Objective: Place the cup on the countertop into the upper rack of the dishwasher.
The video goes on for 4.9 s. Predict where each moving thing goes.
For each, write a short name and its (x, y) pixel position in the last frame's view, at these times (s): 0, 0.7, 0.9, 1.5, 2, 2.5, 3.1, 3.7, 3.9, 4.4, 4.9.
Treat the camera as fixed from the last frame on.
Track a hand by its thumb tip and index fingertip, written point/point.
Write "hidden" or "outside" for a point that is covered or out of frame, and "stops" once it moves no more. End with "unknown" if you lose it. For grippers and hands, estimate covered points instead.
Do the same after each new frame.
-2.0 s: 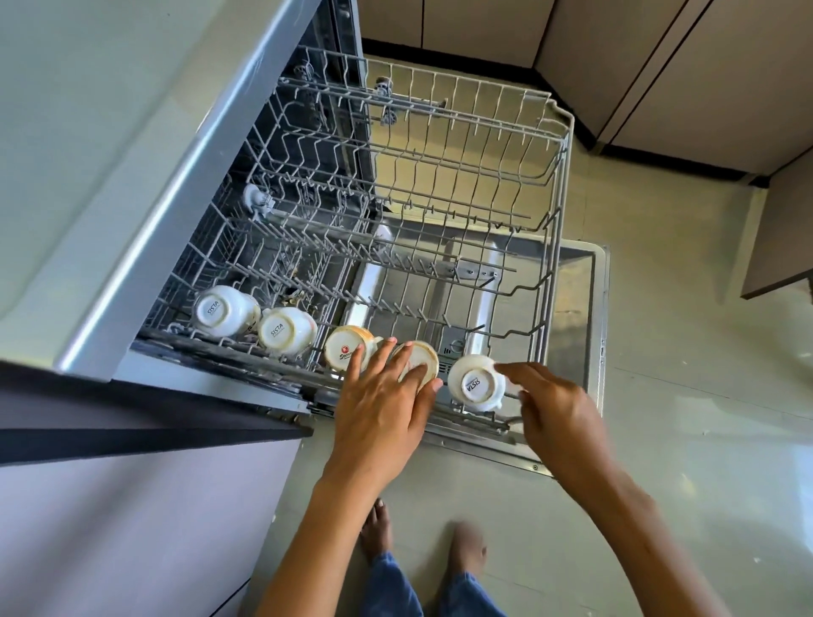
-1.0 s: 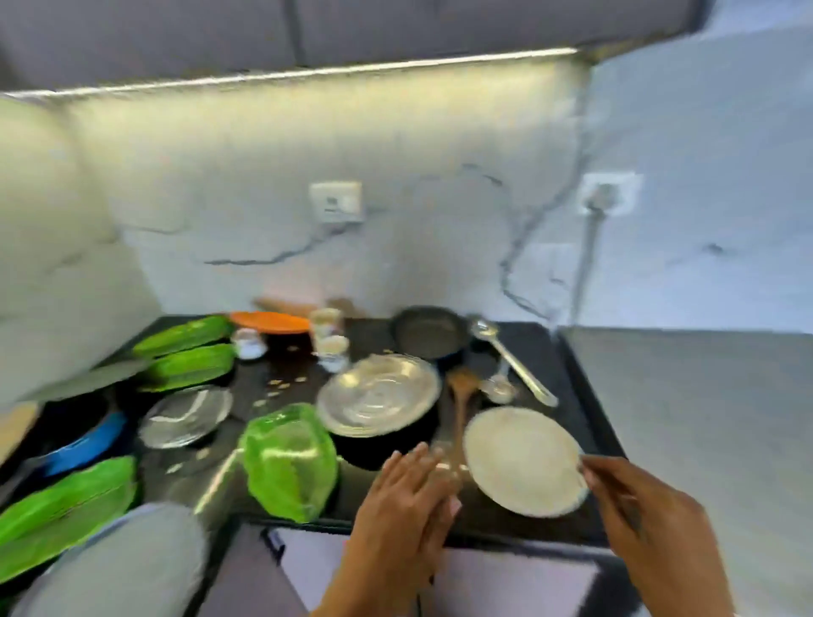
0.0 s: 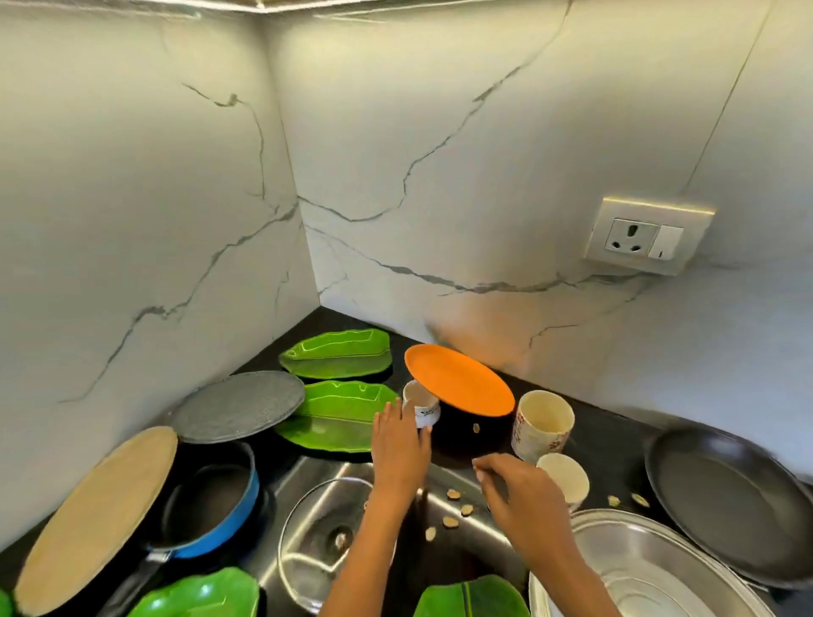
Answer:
small white cup with branch pattern: (423, 402) (413, 436) (419, 449) outside hidden hidden hidden outside outside outside outside
left hand: (424, 423)/(409, 393) (431, 436)/(407, 444) (437, 448)/(408, 451) outside unknown
right hand: (478, 478)/(470, 470) (489, 477)/(480, 471) (502, 499)/(494, 496) outside unknown

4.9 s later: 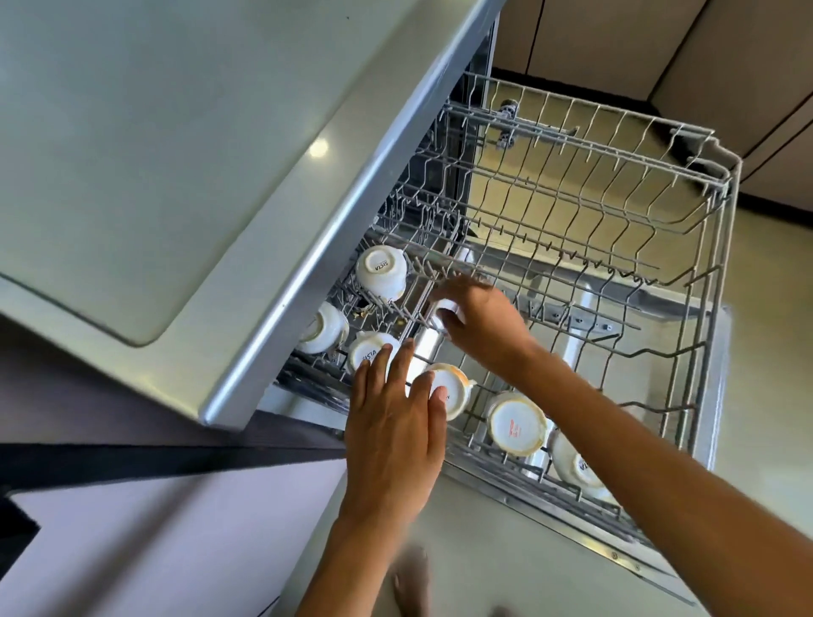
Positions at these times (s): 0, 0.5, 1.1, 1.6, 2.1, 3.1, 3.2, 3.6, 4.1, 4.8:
small white cup with colorful print: hidden hidden hidden hidden hidden hidden hidden (723, 370) (520, 300) (437, 295)
left hand: (433, 385)/(429, 379) (451, 549)/(463, 458) unknown
right hand: (442, 307)/(428, 295) (547, 518)/(527, 503) unknown

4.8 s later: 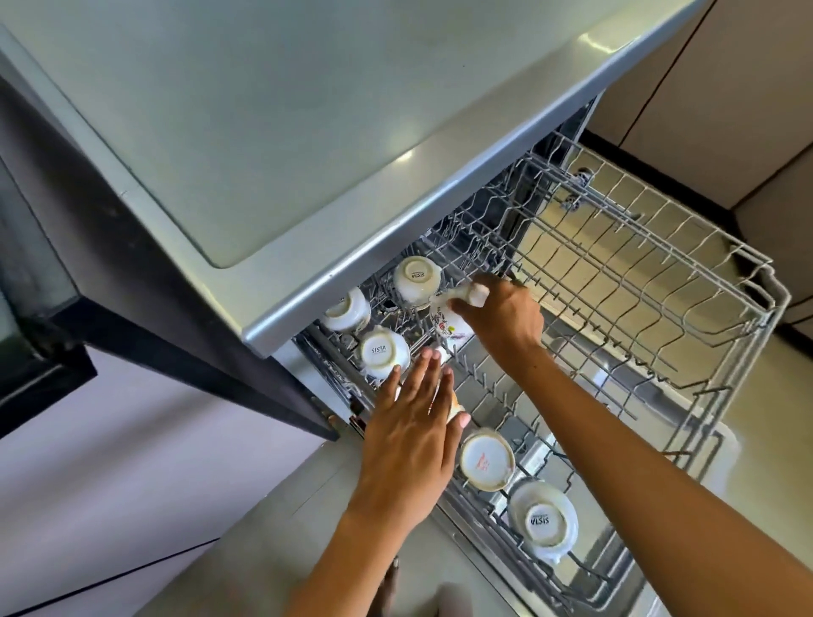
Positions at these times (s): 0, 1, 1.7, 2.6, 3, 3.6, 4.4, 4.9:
right hand: (456, 296)/(473, 281) (438, 323)/(461, 284) (473, 341)/(486, 320) unknown

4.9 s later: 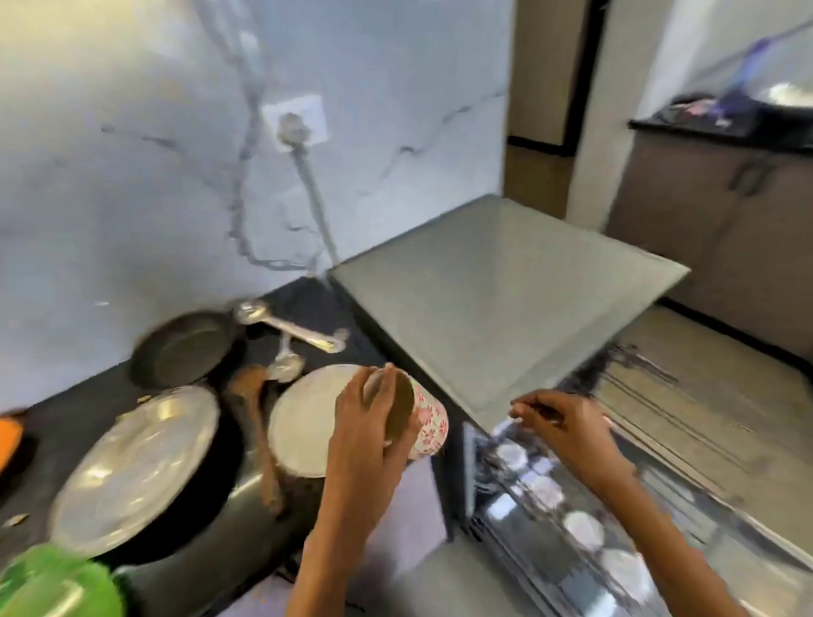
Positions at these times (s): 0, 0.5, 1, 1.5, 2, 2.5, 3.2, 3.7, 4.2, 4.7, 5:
mug with red flowers: (413, 415) (648, 475) (640, 483) (612, 470) (601, 467) (600, 460) (596, 459) (588, 464) (588, 467) (590, 458) (588, 459)
left hand: (418, 409)/(395, 366) (666, 466)/(641, 425) (631, 474)/(629, 454) (583, 507)/(569, 492) stops
right hand: (518, 413)/(512, 414) (680, 521)/(685, 475) (648, 515)/(666, 473) (615, 485)/(628, 446) (596, 469)/(614, 441) (590, 465)/(603, 433) (587, 472)/(598, 438) (585, 498)/(590, 457) (587, 498)/(588, 450) (579, 470)/(597, 434) (579, 466)/(597, 431)

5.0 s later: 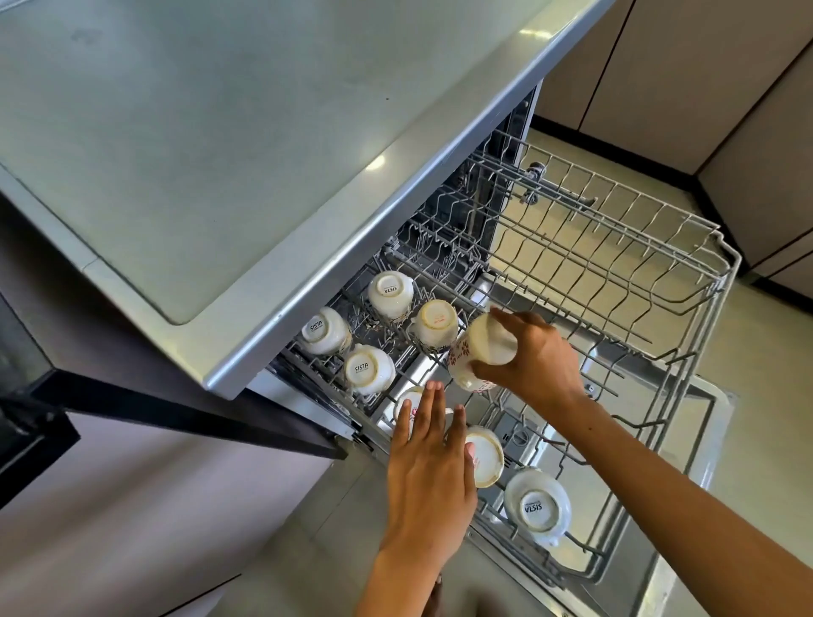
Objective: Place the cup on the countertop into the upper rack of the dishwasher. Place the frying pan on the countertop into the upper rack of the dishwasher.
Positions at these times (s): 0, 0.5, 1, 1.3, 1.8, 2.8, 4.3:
mug with red flowers: (481, 351) (483, 355) (507, 345) stops
left hand: (467, 439)/(452, 413) (464, 441)/(451, 419) (459, 454)/(466, 412) unknown
right hand: (469, 366)/(493, 304) (484, 365)/(506, 303) (527, 400)/(524, 380) unknown

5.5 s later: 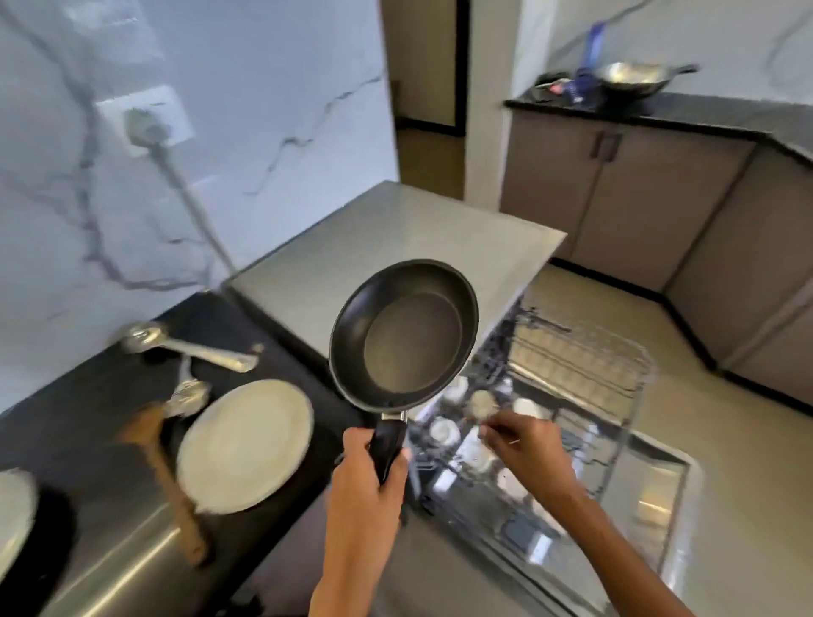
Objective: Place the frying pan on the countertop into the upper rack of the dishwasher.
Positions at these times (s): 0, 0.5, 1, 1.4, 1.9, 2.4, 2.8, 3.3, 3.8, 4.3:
small blue frying pan with black interior: (404, 336) (612, 343) (604, 339) (510, 351) (507, 355) (505, 360) (507, 357) (516, 356) hidden hidden
left hand: (404, 448)/(384, 445) (602, 413)/(587, 398) (550, 418)/(534, 420) (514, 445)/(506, 443) (513, 442)/(505, 445) (515, 438)/(507, 446) (515, 438)/(509, 447) (512, 441)/(516, 443) outside outside
right hand: (482, 433)/(480, 433) (640, 401)/(614, 413) (595, 390)/(595, 384) (542, 373)/(541, 345) (524, 379)/(527, 354) (522, 397)/(522, 367) (516, 393)/(520, 367) (547, 403)/(541, 401) (399, 544)/(404, 551) outside

